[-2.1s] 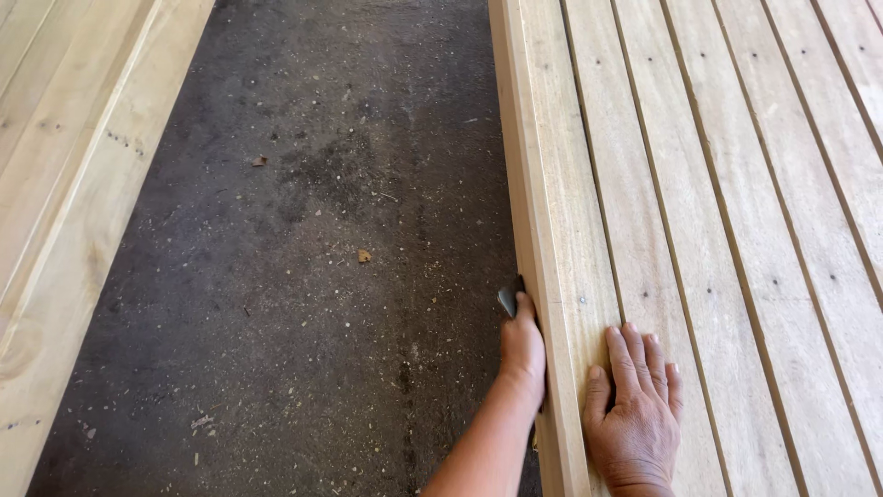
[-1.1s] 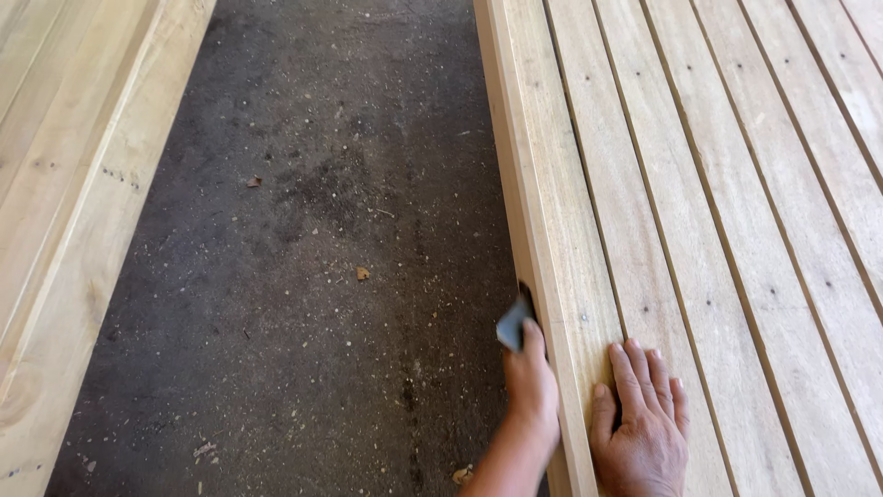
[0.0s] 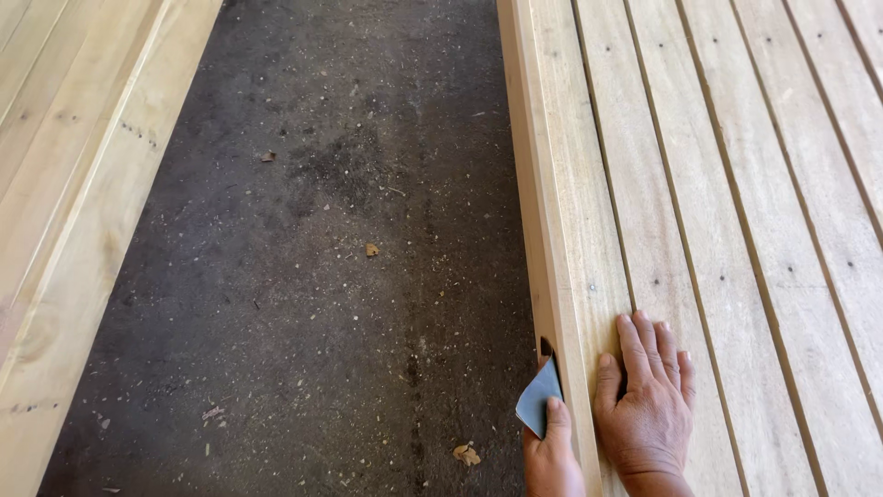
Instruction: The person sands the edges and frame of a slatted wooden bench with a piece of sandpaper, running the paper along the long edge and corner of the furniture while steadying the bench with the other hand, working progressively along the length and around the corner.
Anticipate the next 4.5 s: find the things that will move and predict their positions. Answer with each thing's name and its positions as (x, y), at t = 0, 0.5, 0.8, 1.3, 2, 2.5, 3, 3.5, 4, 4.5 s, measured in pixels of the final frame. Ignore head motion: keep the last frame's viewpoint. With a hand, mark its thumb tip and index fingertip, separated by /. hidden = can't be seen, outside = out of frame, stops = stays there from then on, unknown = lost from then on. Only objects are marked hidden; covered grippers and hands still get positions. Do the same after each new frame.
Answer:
folded gray sandpaper: (541, 391) (530, 329) (518, 287) (536, 285) outside outside outside outside outside outside
left hand: (542, 375)/(555, 357) (536, 325)/(560, 330) (533, 299)/(560, 313) (556, 299)/(539, 265) outside/(551, 444) outside outside outside outside outside
right hand: (608, 354)/(628, 315) (606, 354)/(628, 314) (607, 355)/(627, 315) (609, 347)/(621, 308) (634, 483)/(634, 436) outside/(634, 456) (632, 495)/(635, 447) stops

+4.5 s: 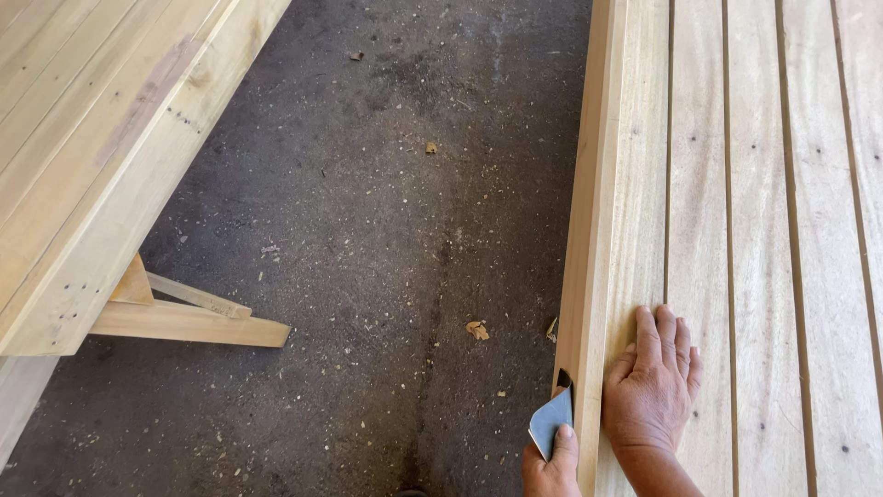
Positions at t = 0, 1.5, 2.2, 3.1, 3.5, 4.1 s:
folded gray sandpaper: (553, 417) (542, 352) (597, 244) (568, 430) (575, 373) (536, 484)
left hand: (563, 408)/(566, 389) (551, 340)/(562, 333) (613, 261)/(590, 219) (599, 433)/(576, 378) (598, 419)/(569, 361) (541, 455)/(568, 451)
right hand: (634, 343)/(644, 308) (631, 354)/(643, 317) (625, 350)/(640, 314) (632, 400)/(632, 358) (609, 456)/(615, 416) (616, 476)/(619, 429)

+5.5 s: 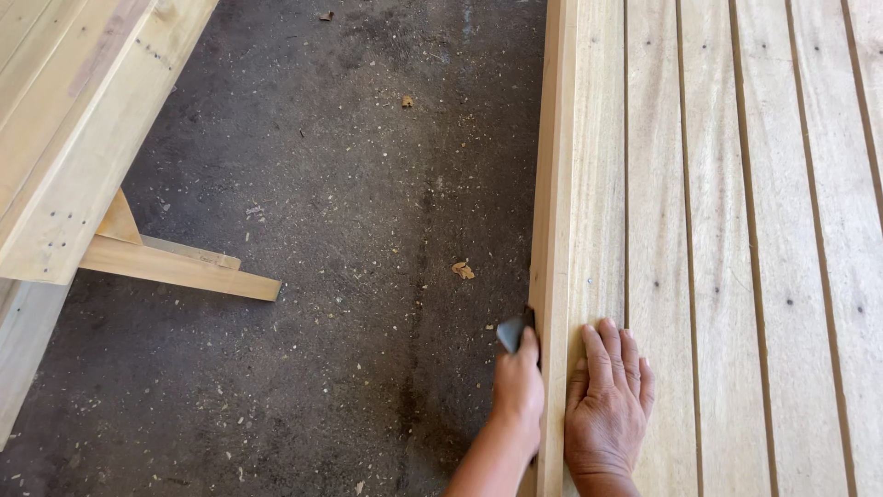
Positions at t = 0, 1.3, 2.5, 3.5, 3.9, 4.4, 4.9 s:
folded gray sandpaper: (516, 330) (520, 270) (513, 430) (509, 382) (528, 418) (526, 392) (541, 376)
left hand: (525, 338)/(550, 348) (528, 274)/(555, 296) (525, 418)/(545, 442) (519, 393)/(543, 413) (575, 426)/(553, 372) (571, 415)/(551, 358) (573, 404)/(536, 343)
right hand: (583, 360)/(592, 326) (583, 364)/(594, 334) (582, 349)/(591, 320) (575, 354)/(575, 318) (574, 391)/(568, 357) (584, 421)/(581, 386) (578, 419)/(578, 386)

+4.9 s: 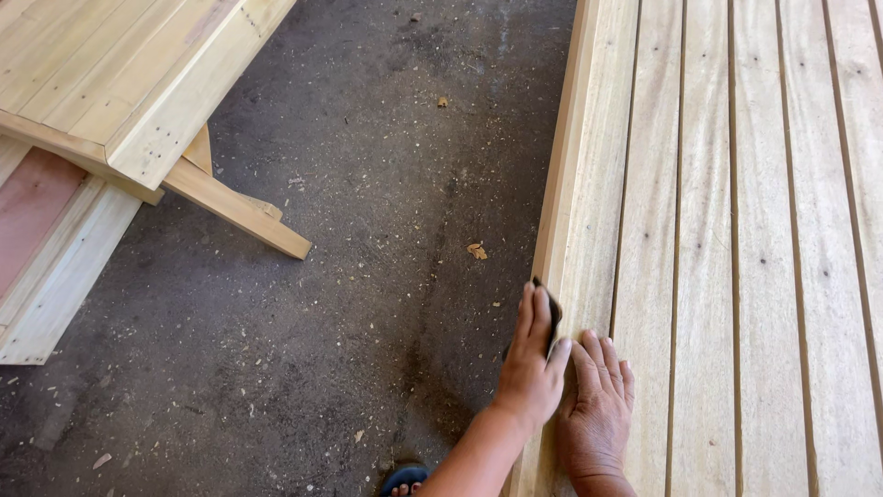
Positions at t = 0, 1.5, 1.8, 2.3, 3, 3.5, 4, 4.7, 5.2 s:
folded gray sandpaper: (544, 320) (530, 338) (533, 400) (526, 447) outside outside outside outside outside
left hand: (569, 345)/(542, 293) (577, 387)/(583, 337) (572, 458)/(583, 401) outside/(562, 471) outside outside outside outside/(486, 475) outside/(517, 478)
right hand: (573, 367)/(576, 339) (602, 378)/(608, 348) (607, 384)/(607, 354) (635, 440)/(642, 423) (637, 436)/(628, 418) (642, 440)/(629, 425) (642, 438)/(627, 423) (633, 435)/(619, 421) (622, 431)/(612, 420)

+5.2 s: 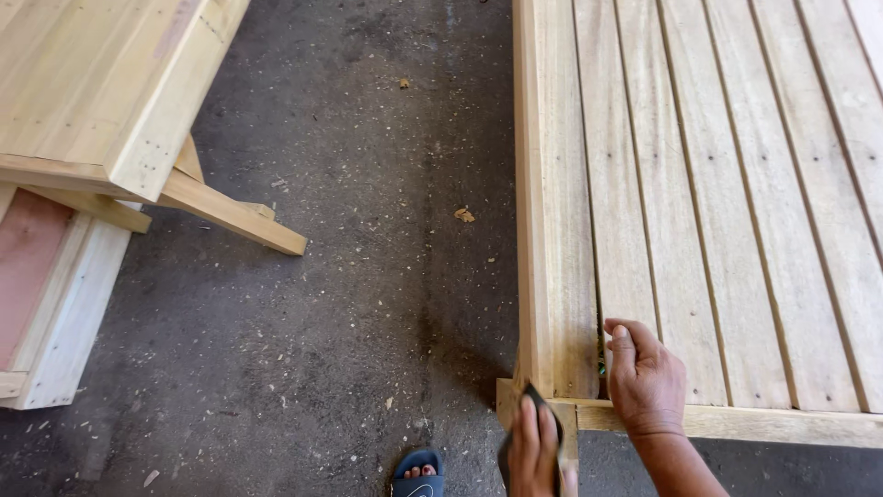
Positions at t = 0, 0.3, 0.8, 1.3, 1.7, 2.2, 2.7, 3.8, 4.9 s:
folded gray sandpaper: (534, 431) (543, 344) (550, 339) (544, 365) (542, 312) (536, 300) (521, 328) (541, 339) (522, 245)
left hand: (560, 437)/(539, 391) (561, 383)/(537, 343) (569, 373)/(546, 332) (563, 381)/(551, 340) (551, 332)/(540, 299) (546, 309)/(530, 275) (574, 344)/(572, 297) (531, 375)/(571, 376) (544, 284)/(562, 254)
right hand: (621, 326)/(611, 322) (615, 324)/(607, 323) (612, 328)/(606, 327) (608, 328)/(605, 330) (603, 330)/(599, 331) (598, 336)/(595, 337) (596, 337)/(595, 337) (627, 374)/(627, 374) (614, 361)/(619, 357)

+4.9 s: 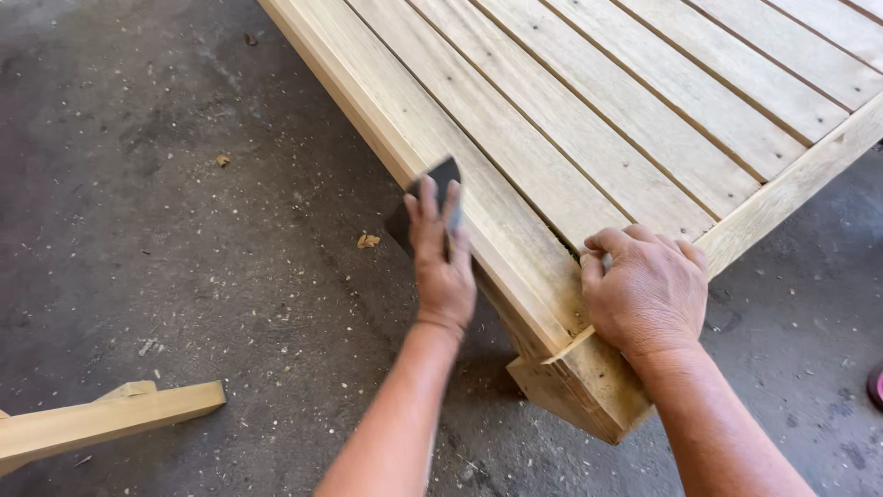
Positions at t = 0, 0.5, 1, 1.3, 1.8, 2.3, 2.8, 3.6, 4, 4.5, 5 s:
folded gray sandpaper: (426, 213) (461, 229) (510, 292) (525, 290) (530, 328) (509, 318) (506, 288) hidden hidden hidden (520, 314)
left hand: (475, 236)/(469, 194) (495, 257)/(480, 210) (529, 291)/(524, 238) (543, 330)/(533, 276) (543, 341)/(523, 303) (530, 302)/(546, 289) (500, 294)/(524, 283) (490, 328)/(511, 293) (488, 375)/(501, 318) (490, 384)/(502, 315) (532, 315)/(551, 307)
right hand: (590, 258)/(591, 252) (582, 246)/(593, 234) (548, 249)/(544, 237) (549, 232)/(529, 217) (485, 279)/(473, 249) (501, 342)/(468, 312) (554, 340)/(519, 306) (476, 388)/(461, 324) (465, 418)/(454, 348) (478, 414)/(480, 338) (519, 418)/(510, 368)

